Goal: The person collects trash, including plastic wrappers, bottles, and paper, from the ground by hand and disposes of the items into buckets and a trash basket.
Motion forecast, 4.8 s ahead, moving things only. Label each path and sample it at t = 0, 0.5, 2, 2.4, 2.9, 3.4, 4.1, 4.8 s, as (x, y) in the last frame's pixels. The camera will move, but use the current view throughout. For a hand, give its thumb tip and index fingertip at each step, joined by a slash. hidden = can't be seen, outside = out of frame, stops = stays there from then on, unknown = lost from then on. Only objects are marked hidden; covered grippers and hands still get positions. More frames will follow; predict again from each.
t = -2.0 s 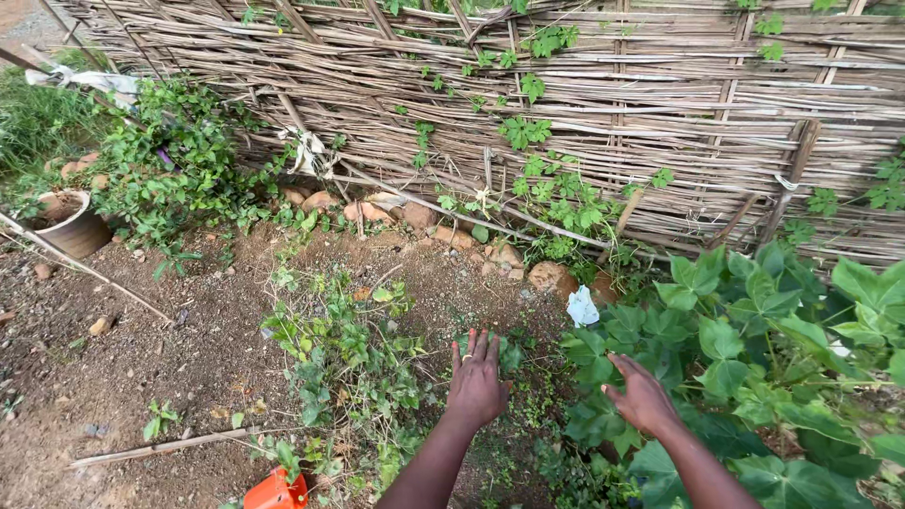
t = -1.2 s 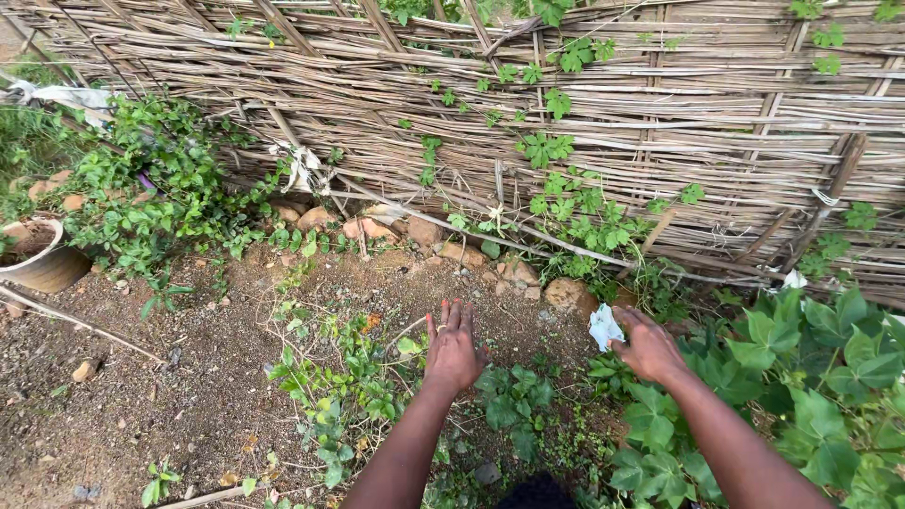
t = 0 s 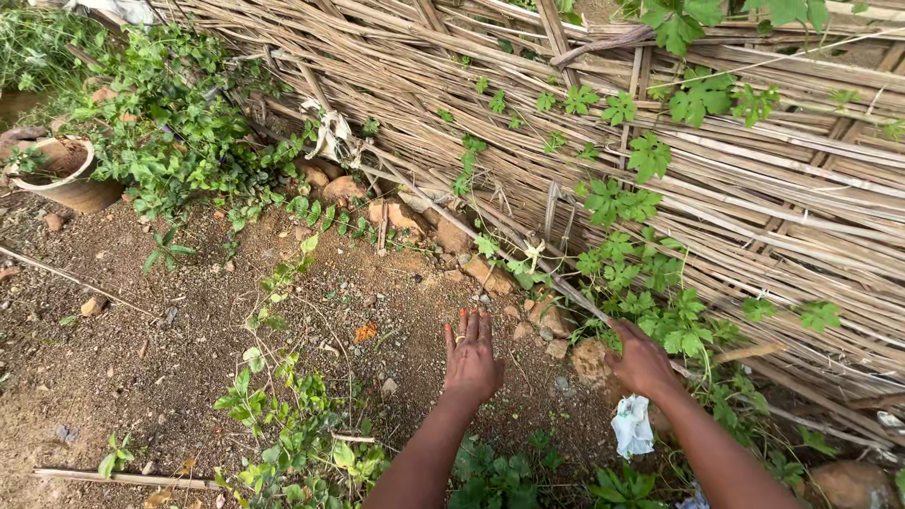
orange crumpled scrap: (366, 332) (366, 332) (366, 332) (366, 332) (442, 285) (434, 347) (455, 351) (459, 347)
left hand: (502, 363)/(484, 314) (453, 301)/(442, 266) (391, 267)/(386, 248) (392, 257)/(390, 236) (393, 267)/(393, 244) (414, 291)/(427, 276) (431, 293)/(447, 281) (432, 296)/(452, 279)
right hand: (605, 359)/(614, 317) (539, 309)/(544, 276) (415, 274)/(412, 261) (417, 268)/(418, 257) (416, 268)/(419, 254) (413, 297)/(415, 287) (491, 345)/(503, 332) (490, 337)/(508, 327)

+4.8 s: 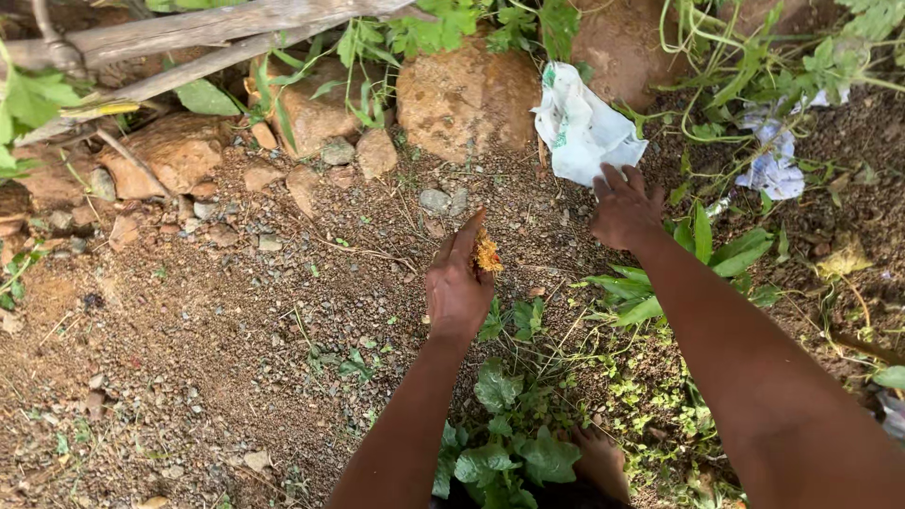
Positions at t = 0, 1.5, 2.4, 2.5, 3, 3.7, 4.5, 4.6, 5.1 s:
orange crumpled scrap: (486, 254) (493, 324) (476, 311) (476, 300) (560, 229) (531, 219) (497, 206) (467, 204) (471, 227)
white wrapper with green print: (583, 130) (543, 326) (515, 321) (512, 308) (581, 236) (626, 230) (584, 179) (562, 184) (524, 211)
crumpled lavender paper: (772, 170) (714, 210) (494, 249) (495, 243) (555, 210) (602, 207) (498, 175) (474, 173) (474, 196)
small lavender paper scrap: hidden hidden (592, 186) (592, 186) (592, 186) (582, 175) (473, 152) (454, 148) hidden
crumpled pale purple paper: (824, 96) (824, 96) (824, 96) (824, 96) (824, 96) (769, 116) (734, 172) (711, 172) (727, 178)
left hand: (473, 274)/(479, 209) (476, 295)/(484, 252) (463, 292)/(474, 256) (465, 285)/(475, 248) (506, 237)/(544, 214) (571, 198)/(576, 198) (458, 192)/(474, 172) (444, 193)/(451, 166) (450, 214)/(454, 199)
right hand: (599, 219)/(598, 175) (708, 244)/(714, 211) (673, 218)/(680, 168) (664, 209)/(677, 157) (680, 199)/(710, 152) (706, 195)/(708, 138) (694, 212)/(677, 201) (681, 209)/(667, 196) (671, 216)/(678, 209)

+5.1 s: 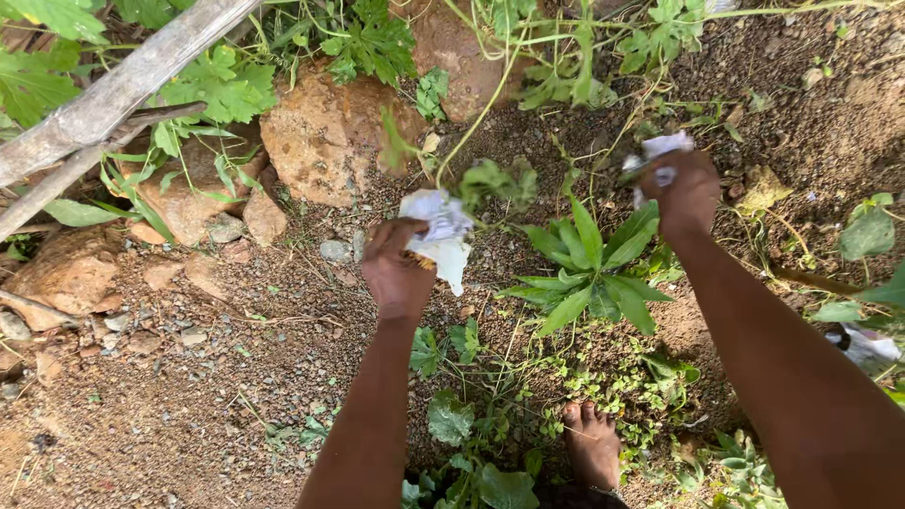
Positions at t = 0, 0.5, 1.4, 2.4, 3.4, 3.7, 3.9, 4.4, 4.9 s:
orange crumpled scrap: (424, 263) (457, 251) (486, 241) (528, 293) (681, 179) (811, 169) (893, 184) outside outside
white wrapper with green print: (445, 254) (477, 255) (499, 237) (559, 299) (723, 200) (849, 200) outside outside outside
crumpled lavender paper: (441, 216) (465, 208) (508, 195) (564, 258) (746, 152) (885, 161) outside outside outside
crumpled pale purple paper: (665, 147) (649, 130) (666, 105) (717, 341) outside outside outside outside outside
dirty whitish plastic scrap: (660, 49) (660, 49) (698, 53) hidden outside outside outside outside outside
left hand: (426, 237)/(424, 223) (452, 238)/(462, 205) (504, 231)/(501, 189) (545, 284)/(553, 249) (703, 185)/(737, 145) (825, 187)/(891, 145) outside outside outside
right hand: (645, 179)/(651, 170) (670, 148)/(668, 125) (699, 114)/(700, 110) (690, 324)/(695, 316) (842, 342)/(852, 328) outside outside outside outside

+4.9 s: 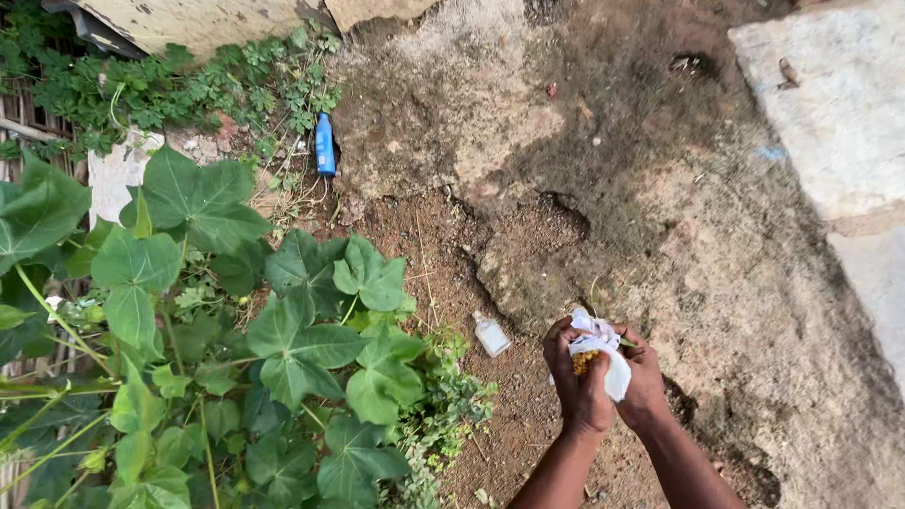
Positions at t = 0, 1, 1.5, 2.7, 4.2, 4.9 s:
orange crumpled scrap: (583, 362) (416, 343) (476, 374) (439, 380) hidden (456, 326)
white wrapper with green print: (615, 373) (429, 356) (480, 395) (431, 403) hidden (469, 339)
crumpled pale purple paper: (580, 404) (556, 368) (538, 371) hidden hidden hidden
dirty whitish plastic scrap: (570, 363) (541, 338) hidden hidden hidden hidden
bright green wrapper: hidden hidden (439, 339) (439, 339) hidden (457, 306)
stained lavender paper sheet: hidden hidden (426, 373) (426, 373) (445, 390) (478, 315)
dark brown-gray scrap: hidden hidden hidden hidden (505, 338) (530, 336)
left hand: (605, 353)/(587, 332) (420, 345)/(416, 338) (480, 381)/(482, 363) (428, 386)/(423, 381) (420, 388)/(420, 388) (455, 339)/(460, 321)
right hand: (601, 347)/(598, 331) (559, 352)/(552, 336) (529, 340)/(533, 348) (508, 369)/(499, 360) (513, 344)/(512, 338) (538, 342)/(542, 335)

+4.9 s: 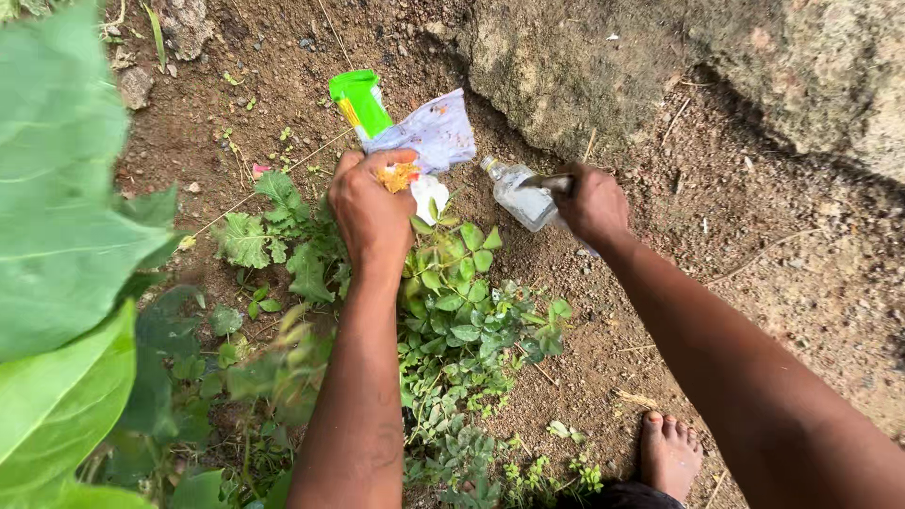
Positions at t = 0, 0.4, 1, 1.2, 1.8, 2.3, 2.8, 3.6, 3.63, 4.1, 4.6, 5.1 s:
orange crumpled scrap: (397, 175) (409, 150) (349, 94) (340, 51) (340, 33) (311, 62) (538, 140) (296, 246) (297, 252) hidden hidden hidden
white wrapper with green print: (428, 198) (442, 172) (387, 101) (381, 73) (401, 133) (400, 131) (345, 215) (305, 275) (304, 281) (308, 290) (301, 279) (306, 273)
crumpled pale purple paper: hidden hidden (599, 227) (608, 187) (597, 144) (698, 130) (663, 156) (554, 215) (550, 216) (549, 223) (549, 229) hidden
dirty whitish plastic scrap: hidden hidden hidden (557, 155) (506, 123) (628, 101) (632, 118) hidden hidden hidden hidden hidden
small clear bottle: (525, 197) (518, 147) outside hidden hidden hidden hidden (353, 135) (352, 139) (335, 118) (325, 100) (311, 86)
bright green wrapper: (359, 103) (370, 55) outside outside hidden hidden outside (336, 125) (333, 130) (318, 117) (311, 106) (305, 91)
stained lavender paper sheet: (431, 134) (444, 93) outside outside outside outside outside (273, 191) (272, 194) (326, 165) (327, 150) (334, 129)
dark brown-gray scrap: (546, 182) (534, 163) (564, 147) (574, 71) (514, 29) outside (709, 45) (550, 143) (545, 146) (475, 161) (493, 179) hidden
left hand: (401, 201)/(405, 162) (418, 165)/(421, 127) (363, 116)/(359, 51) (356, 56)/outside (440, 34)/(366, 15) (408, 15)/(347, 18) (541, 144)/(510, 93) (358, 200)/(347, 203) (355, 206)/(346, 208) (349, 216)/(342, 206) (346, 199)/(344, 187) (347, 201)/(348, 178)
right hand: (560, 190)/(567, 176) (527, 182)/(561, 182) (544, 166)/(566, 163) (538, 101)/(549, 105) (456, 80)/(463, 41) (618, 26)/(630, 52) (655, 63)/(664, 71) (525, 158)/(532, 162) (521, 162)/(528, 165) (497, 164)/(493, 157) (510, 192)/(511, 183) (497, 207)/(499, 209)

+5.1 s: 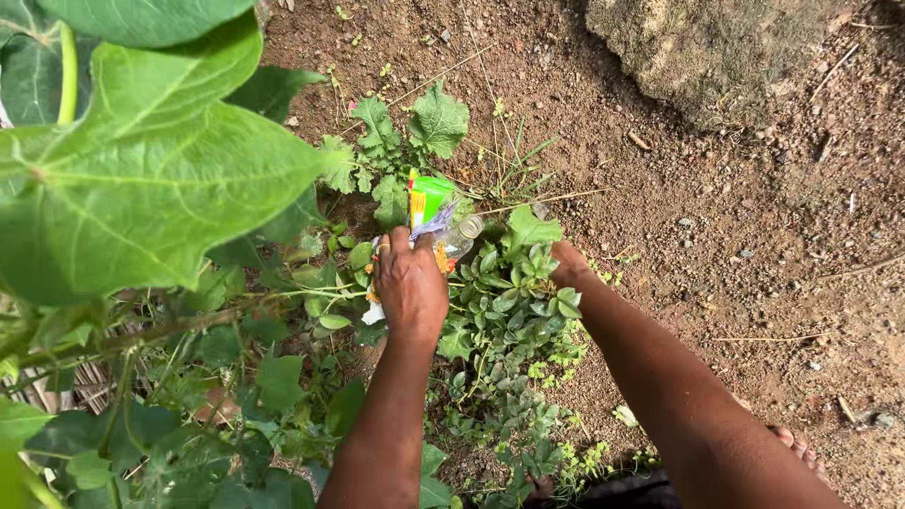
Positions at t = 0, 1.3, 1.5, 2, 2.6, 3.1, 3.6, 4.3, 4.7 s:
orange crumpled scrap: hidden (474, 258) (493, 275) (484, 172) hidden hidden hidden hidden hidden
white wrapper with green print: (373, 314) (476, 289) (511, 306) (613, 294) hidden hidden hidden hidden hidden
crumpled pale purple paper: hidden (655, 346) (696, 370) (857, 401) outside hidden hidden hidden hidden
dirty whitish plastic scrap: hidden (632, 320) (672, 338) (823, 344) hidden hidden hidden hidden hidden
small clear bottle: (457, 238) (479, 226) (520, 243) (649, 105) hidden hidden hidden hidden hidden
bright green wrapper: (428, 198) (427, 190) (452, 189) (430, 49) hidden hidden hidden hidden hidden
stained lavender paper sheet: (437, 221) (468, 188) (515, 192) outside hidden hidden hidden hidden hidden
dark brown-gray scrap: hidden (658, 260) (704, 268) outside hidden hidden hidden hidden hidden
left hand: (420, 259)/(425, 237) (463, 263)/(446, 236) (528, 268)/(487, 243) (631, 145)/(557, 108) unknown
right hand: (535, 260)/(535, 261) (633, 278)/(630, 283) (674, 290)/(668, 296) (843, 272)/(822, 288) unknown

